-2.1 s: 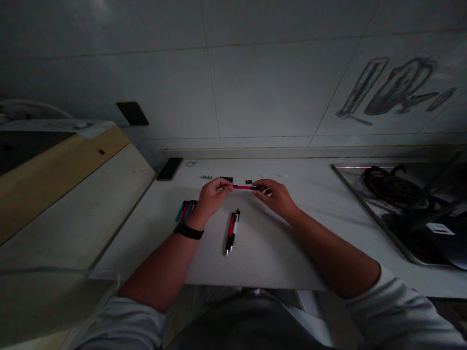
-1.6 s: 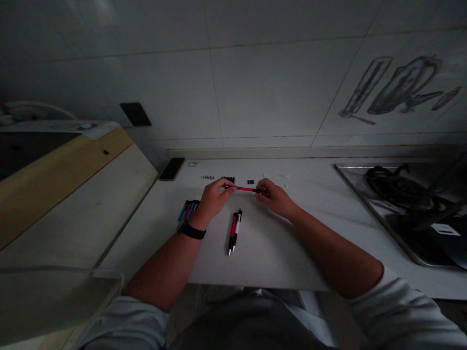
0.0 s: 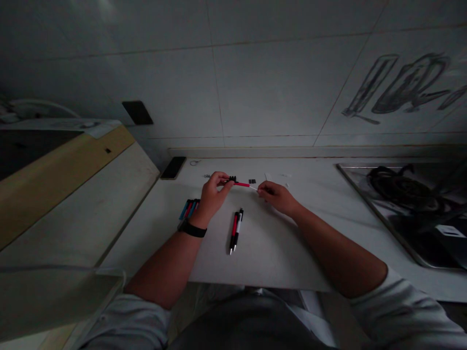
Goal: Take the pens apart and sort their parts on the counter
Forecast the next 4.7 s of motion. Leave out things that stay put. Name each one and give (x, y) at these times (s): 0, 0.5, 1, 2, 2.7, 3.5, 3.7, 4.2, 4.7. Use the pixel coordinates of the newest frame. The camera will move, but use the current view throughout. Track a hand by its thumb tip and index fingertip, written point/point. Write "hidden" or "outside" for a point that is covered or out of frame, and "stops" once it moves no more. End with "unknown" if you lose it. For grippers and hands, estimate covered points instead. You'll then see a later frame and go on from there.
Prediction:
red pen (barrel): (240, 184) (238, 196) (227, 185) (205, 211) stops
black pen grip: (267, 192) (271, 188) (272, 190) (268, 192) (250, 195) (239, 194) stops
white ink refill: (254, 189) (257, 183) (259, 184) (253, 188) (259, 188) (259, 188) (253, 192) (274, 180) (273, 181)
left hand: (232, 182)/(228, 179) (238, 191)/(238, 188) (226, 180)/(224, 179) (212, 203)/(209, 201) (252, 202)/(246, 194) (244, 196)/(243, 192) stops
right hand: (259, 192)/(258, 194) (263, 188)/(263, 190) (262, 188)/(263, 190) (258, 190)/(259, 193) (253, 192)/(255, 194) (254, 191)/(256, 191) (253, 193)/(252, 190) (277, 180)/(277, 177) (278, 182)/(276, 182)

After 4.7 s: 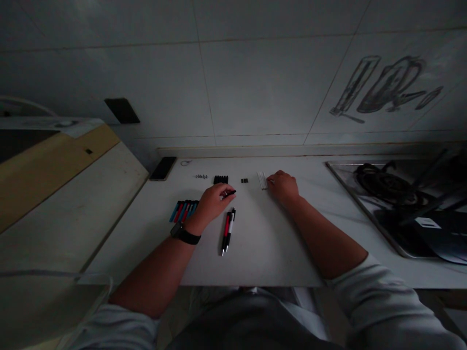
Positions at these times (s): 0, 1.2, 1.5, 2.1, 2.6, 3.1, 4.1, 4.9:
black pen grip: (231, 193) (236, 194) (237, 193) (234, 190) (231, 186) (229, 184) (225, 180) (230, 186)
left hand: (234, 195)/(233, 192) (237, 196)/(236, 189) (236, 194)/(236, 190) (232, 191)/(232, 188) (229, 188)/(229, 185) (228, 187)/(228, 183) (223, 182)/(221, 179) (227, 187)/(226, 184)
right hand: (270, 181)/(268, 181) (241, 196)/(242, 199) (240, 200)/(242, 200) (257, 179)/(258, 178) (254, 176)/(252, 176) (252, 178)/(250, 178) (243, 194)/(239, 194) (287, 174)/(286, 173)

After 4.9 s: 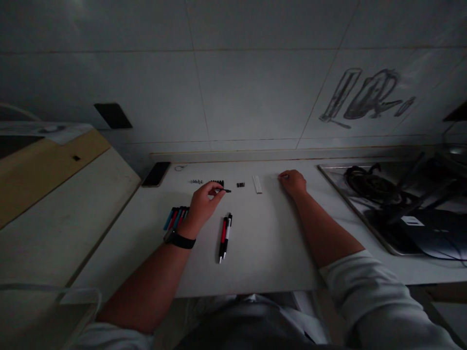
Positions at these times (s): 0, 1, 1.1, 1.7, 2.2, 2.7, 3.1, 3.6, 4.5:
black pen grip: (225, 191) (229, 193) (230, 194) (237, 195) (236, 197) (237, 194) (237, 197) (242, 190) (241, 194)
left hand: (223, 191)/(222, 189) (227, 195)/(226, 191) (228, 196)/(227, 192) (231, 198)/(232, 195) (231, 197)/(231, 197) (231, 197)/(231, 197) (233, 199)/(233, 197) (231, 193)/(230, 193) (191, 182)/(193, 182)
right hand: (281, 178)/(280, 177) (284, 172)/(284, 165) (273, 174)/(272, 168) (243, 192)/(243, 201) (240, 198)/(241, 200) (240, 197)/(240, 196) (240, 194)/(243, 205) (243, 194)/(242, 190) (243, 197)/(240, 193)

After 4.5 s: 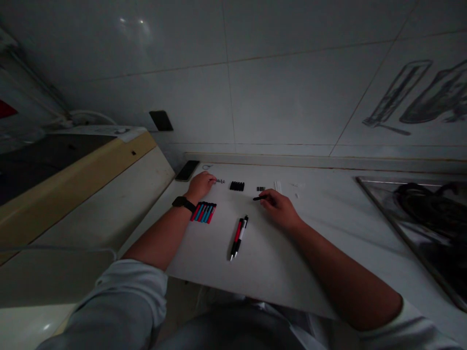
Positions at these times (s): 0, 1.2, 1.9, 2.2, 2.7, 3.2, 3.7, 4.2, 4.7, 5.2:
white pen (barrel): (242, 234) (242, 234) (242, 234) (242, 234) (241, 234) (252, 234) (251, 207) (252, 195) stops
black pen grip: (258, 198) (255, 197) (245, 186) stops
black pen grip: (236, 249) (236, 249) (236, 249) (236, 249) (237, 249) (248, 246) (258, 221) (267, 198) stops
left hand: (215, 181)/(216, 181) (253, 205)/(263, 193) (244, 193)/(249, 185) (243, 193)/(249, 184) (243, 184)/(248, 179) (243, 196)/(249, 195) (252, 211)/(255, 203) (243, 195)/(245, 193) stops
right hand: (261, 201)/(259, 197) (258, 201)/(259, 203) (260, 200)/(259, 204) (259, 206)/(256, 207) (250, 226)/(248, 227) (251, 226)/(254, 224) (261, 214)/(258, 208) (265, 201)/(263, 198) stops

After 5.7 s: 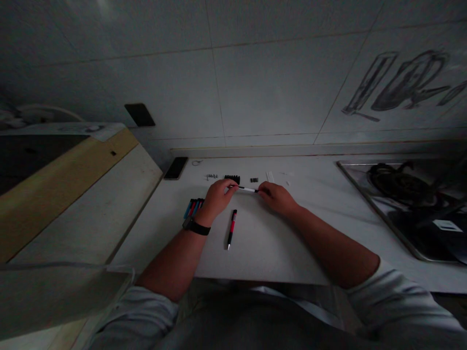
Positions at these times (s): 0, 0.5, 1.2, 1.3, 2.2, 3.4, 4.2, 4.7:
white pen (barrel): (247, 189) (247, 190) (247, 191) (247, 190) (238, 187) (216, 209) (212, 208) (209, 208)
black pen grip: (261, 193) (260, 194) (262, 196) (262, 193) (270, 189) (268, 193) (260, 196) (250, 194)
left hand: (237, 187)/(238, 187) (237, 187)/(239, 187) (238, 188)/(239, 187) (238, 188)/(239, 188) (232, 183)/(233, 181) (224, 202)/(220, 201) (242, 196)/(240, 191) (252, 199)/(247, 194)

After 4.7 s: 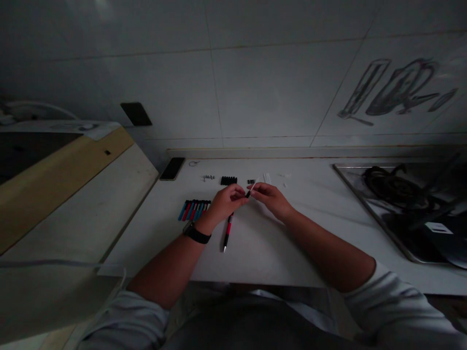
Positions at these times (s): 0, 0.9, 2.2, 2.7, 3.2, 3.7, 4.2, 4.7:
black pen grip: (247, 195) (242, 195) (242, 196) (243, 197) (242, 196) (236, 193) stops
white ink refill: (253, 186) (251, 187) (253, 188) (253, 189) (253, 190) (255, 187) (253, 191) (282, 175)
left hand: (248, 201)/(244, 195) (244, 199)/(242, 194) (243, 201)/(243, 196) (243, 200)/(243, 197) (242, 200)/(243, 196) (236, 196)/(237, 193) (241, 196)/(240, 193) (240, 196)/(239, 192)
right hand: (251, 192)/(250, 191) (290, 172)/(290, 172) (291, 186)/(288, 184) (290, 184)/(288, 182) (274, 181)/(272, 184) (266, 183)/(267, 186) (260, 187)/(261, 190) (292, 160)/(291, 163)

